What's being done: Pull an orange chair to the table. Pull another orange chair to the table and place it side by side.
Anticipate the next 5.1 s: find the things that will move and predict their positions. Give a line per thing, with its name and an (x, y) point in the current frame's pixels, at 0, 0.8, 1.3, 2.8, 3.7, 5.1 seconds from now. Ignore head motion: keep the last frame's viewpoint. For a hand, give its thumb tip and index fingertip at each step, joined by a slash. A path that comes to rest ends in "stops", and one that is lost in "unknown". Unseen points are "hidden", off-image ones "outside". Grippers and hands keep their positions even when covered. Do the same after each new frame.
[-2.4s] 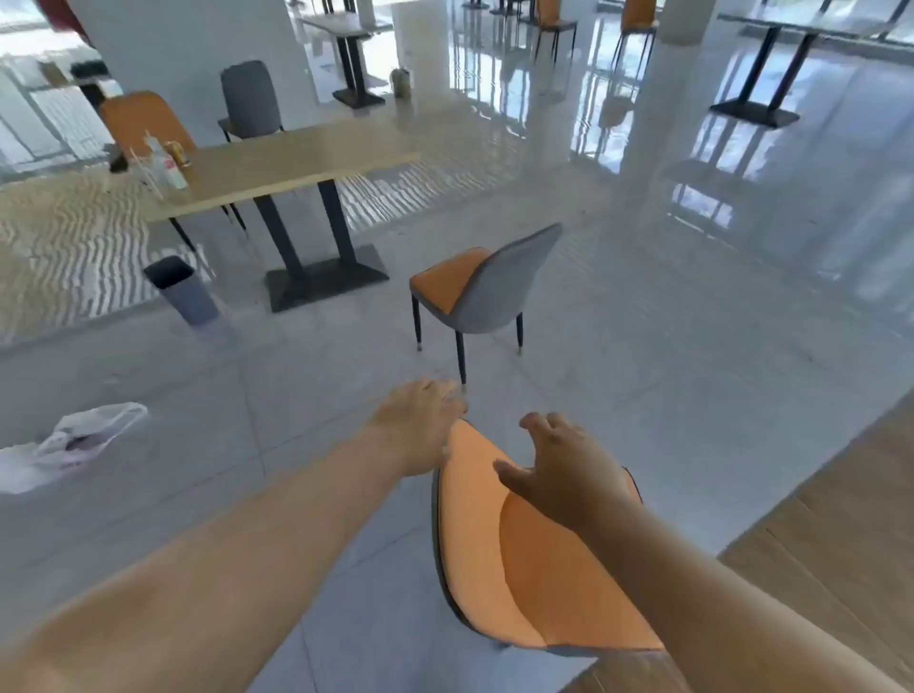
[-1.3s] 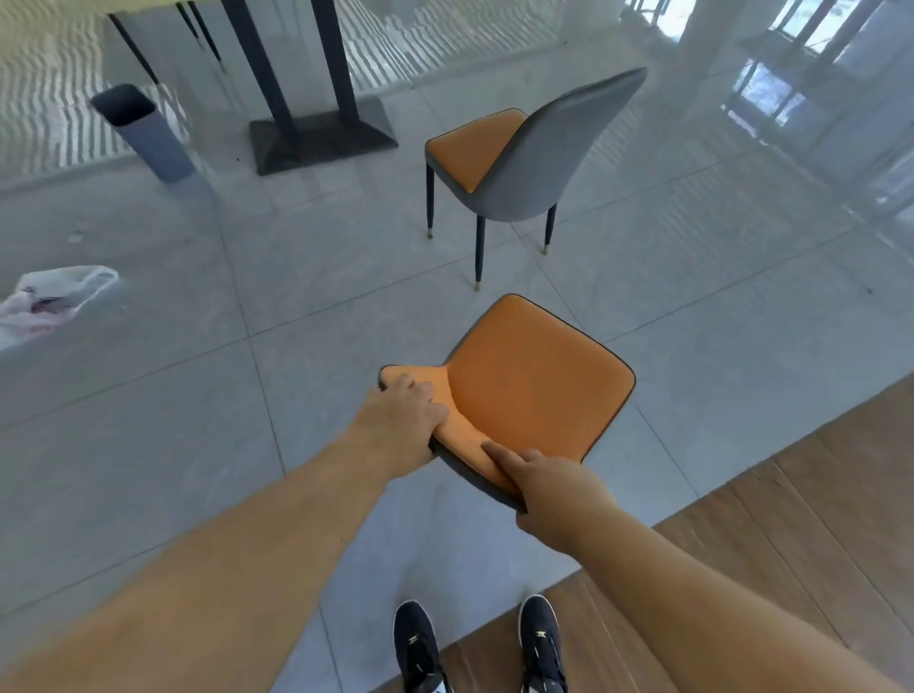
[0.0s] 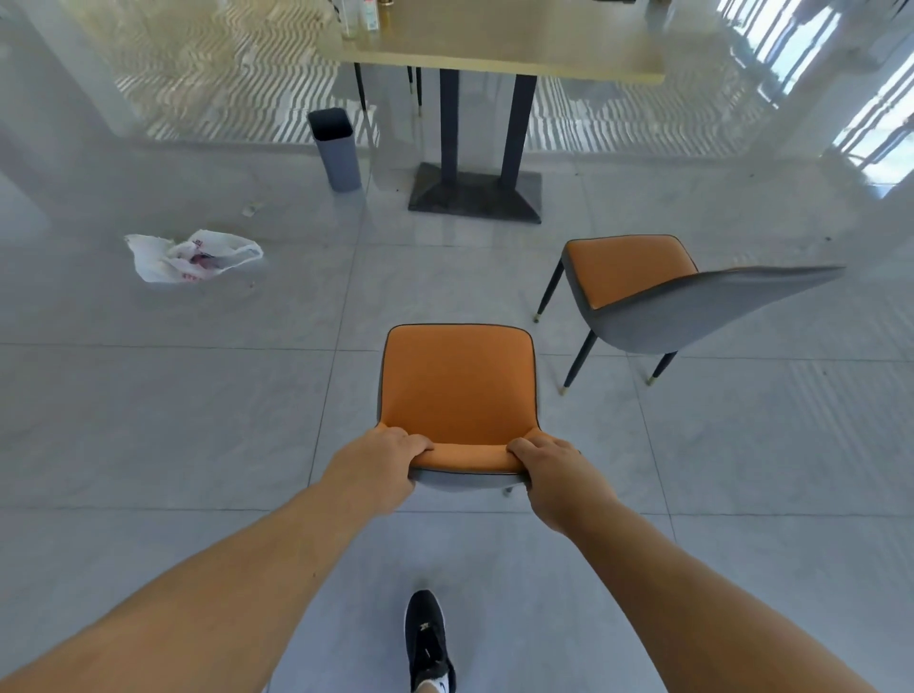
orange chair with grey back: (458, 407) (455, 262) (443, 200) (440, 153) stops
left hand: (411, 469)/(433, 444) (411, 267)/(426, 256) (411, 182)/(423, 173) (447, 6)/outside outside outside
right hand: (533, 468)/(509, 452) (504, 265)/(486, 259) (491, 177)/(476, 175) (470, 1)/outside outside unknown

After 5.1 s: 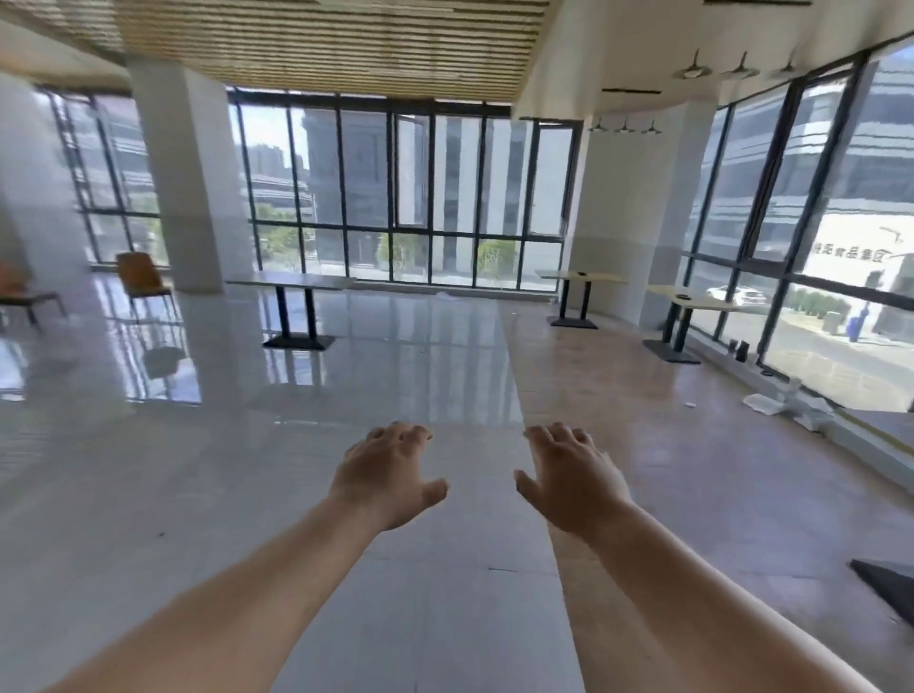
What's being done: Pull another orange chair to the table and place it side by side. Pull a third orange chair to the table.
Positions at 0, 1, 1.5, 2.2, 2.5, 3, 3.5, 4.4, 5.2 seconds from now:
left hand: (451, 476)/(427, 429) outside outside outside outside unknown
right hand: (515, 471)/(530, 431) outside outside outside outside outside unknown

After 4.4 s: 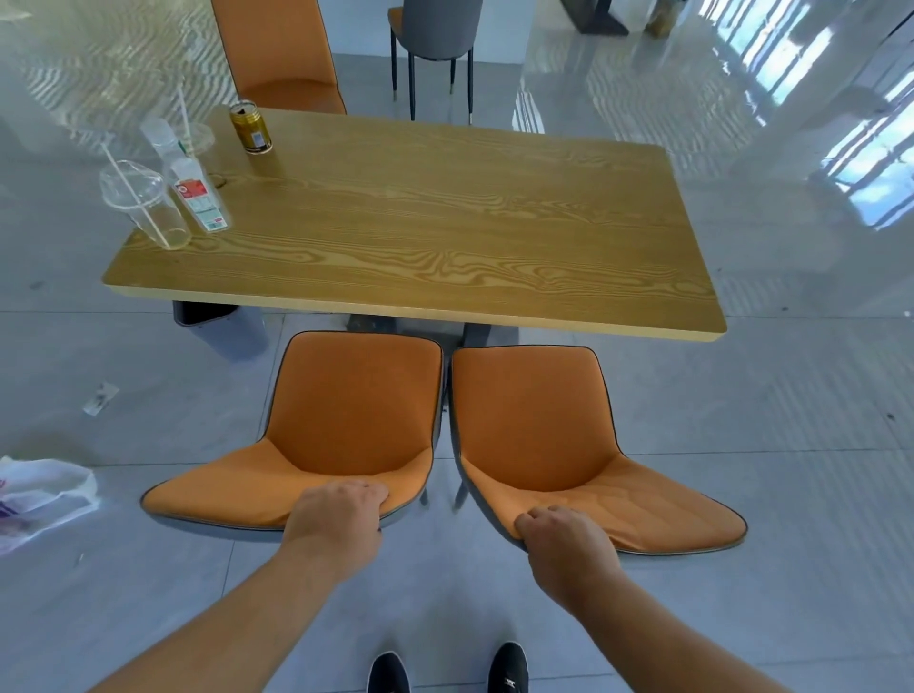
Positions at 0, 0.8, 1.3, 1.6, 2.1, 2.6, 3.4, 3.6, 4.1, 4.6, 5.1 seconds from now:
orange chair with grey back: (564, 454) (557, 483) hidden hidden hidden hidden hidden hidden hidden hidden hidden
left hand: (379, 521)/(381, 499) (495, 359)/(453, 291) unknown
right hand: (543, 539)/(528, 537) (580, 371)/(620, 307) unknown

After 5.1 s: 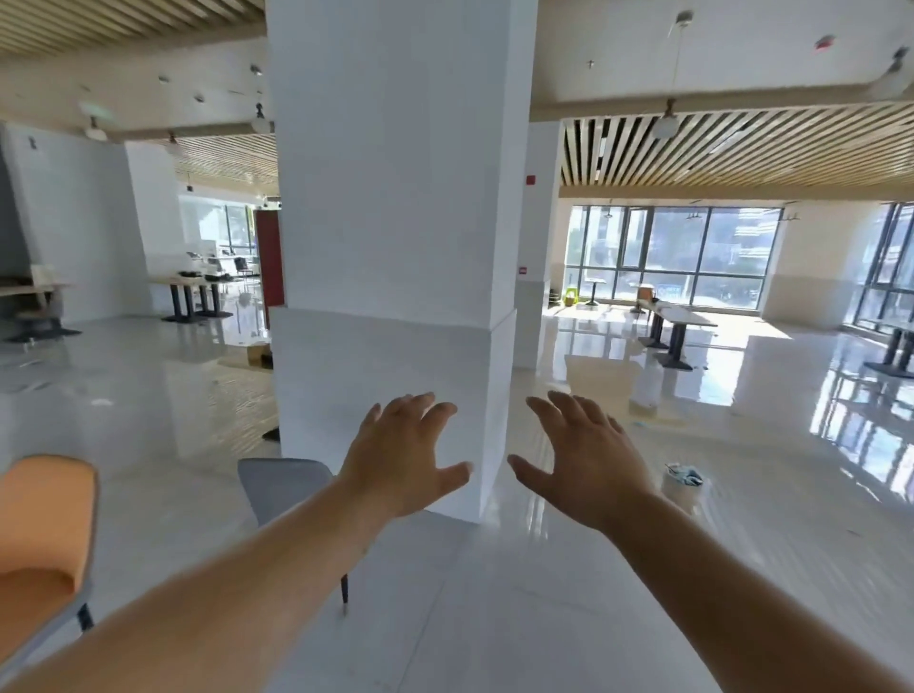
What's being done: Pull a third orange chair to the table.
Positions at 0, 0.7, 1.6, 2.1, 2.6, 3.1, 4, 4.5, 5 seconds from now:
orange chair with grey back: (286, 493) (286, 493) (286, 493) (301, 486) (290, 488) (262, 510) (234, 609) (209, 671) outside
left hand: (475, 463)/(452, 404) (429, 347)/(419, 326) (294, 409)/(274, 401) (264, 474)/(265, 459) (259, 476)/(260, 475) (272, 502)/(267, 497) (288, 572)/(285, 578) (268, 610)/(255, 623) outside
right hand: (511, 453)/(534, 395) (452, 346)/(466, 322) (317, 400)/(317, 391) (290, 468)/(294, 462) (296, 475)/(294, 472) (302, 482)/(296, 478) (270, 545)/(258, 549) (231, 588)/(219, 603) (94, 684)/outside

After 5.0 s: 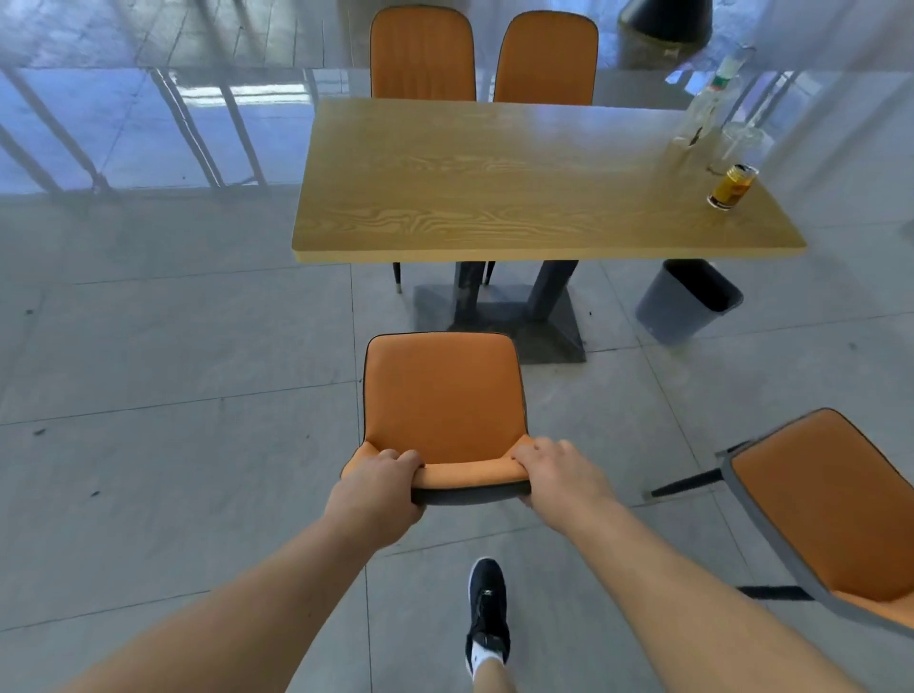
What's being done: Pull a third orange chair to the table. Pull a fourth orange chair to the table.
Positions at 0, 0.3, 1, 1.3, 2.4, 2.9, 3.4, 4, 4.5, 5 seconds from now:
orange chair with grey back: (444, 421) (444, 363) (451, 371) (465, 390) stops
left hand: (424, 493)/(423, 471) (438, 396)/(434, 382) (487, 384)/(458, 343) (783, 284)/(738, 148) unknown
right hand: (523, 483)/(516, 463) (525, 384)/(521, 368) (537, 386)/(554, 355) (898, 297)/outside unknown

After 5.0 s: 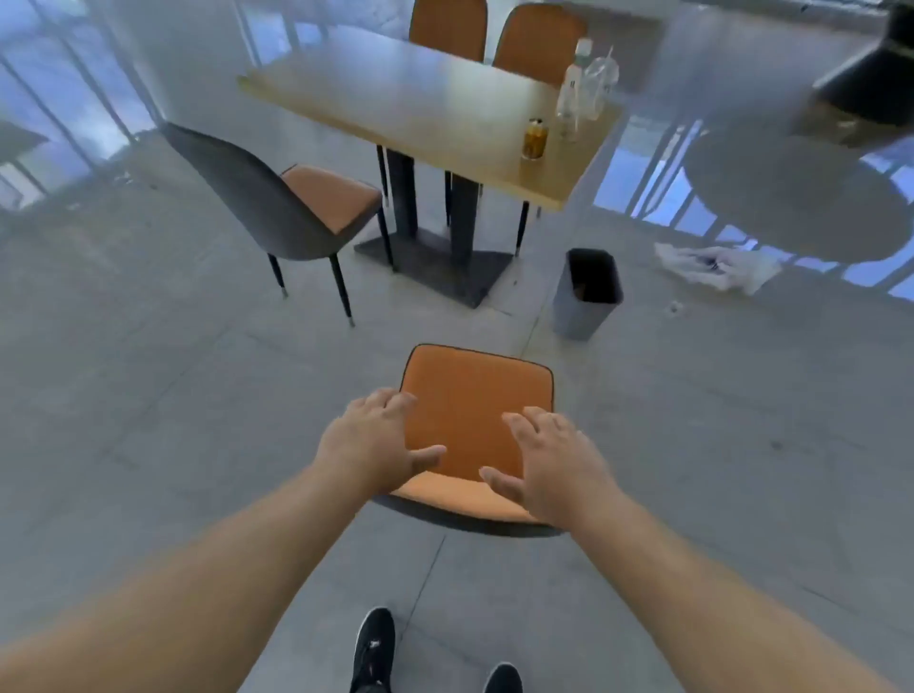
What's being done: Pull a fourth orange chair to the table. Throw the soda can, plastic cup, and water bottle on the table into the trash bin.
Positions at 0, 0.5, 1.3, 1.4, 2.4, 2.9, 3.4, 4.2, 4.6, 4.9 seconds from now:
orange chair with grey back: (286, 207) (286, 207) (286, 207) (286, 207) (266, 159) (266, 140) (256, 117) hidden hidden hidden
orange chair with grey back: (471, 443) (458, 401) (429, 233) (429, 217) (391, 186) (380, 178) (346, 142) hidden hidden hidden
left hand: (449, 442)/(410, 389) (408, 453)/(414, 422) (386, 239)/(395, 230) (384, 221)/(394, 213) (233, 164)/(242, 159) (255, 168)/(253, 166) (284, 150)/(297, 149) outside outside outside
right hand: (481, 462)/(508, 408) (481, 468)/(473, 435) (439, 250)/(445, 238) (435, 232)/(440, 221) (365, 196)/(362, 197) (358, 197)/(353, 199) (302, 156)/(330, 158) outside unknown

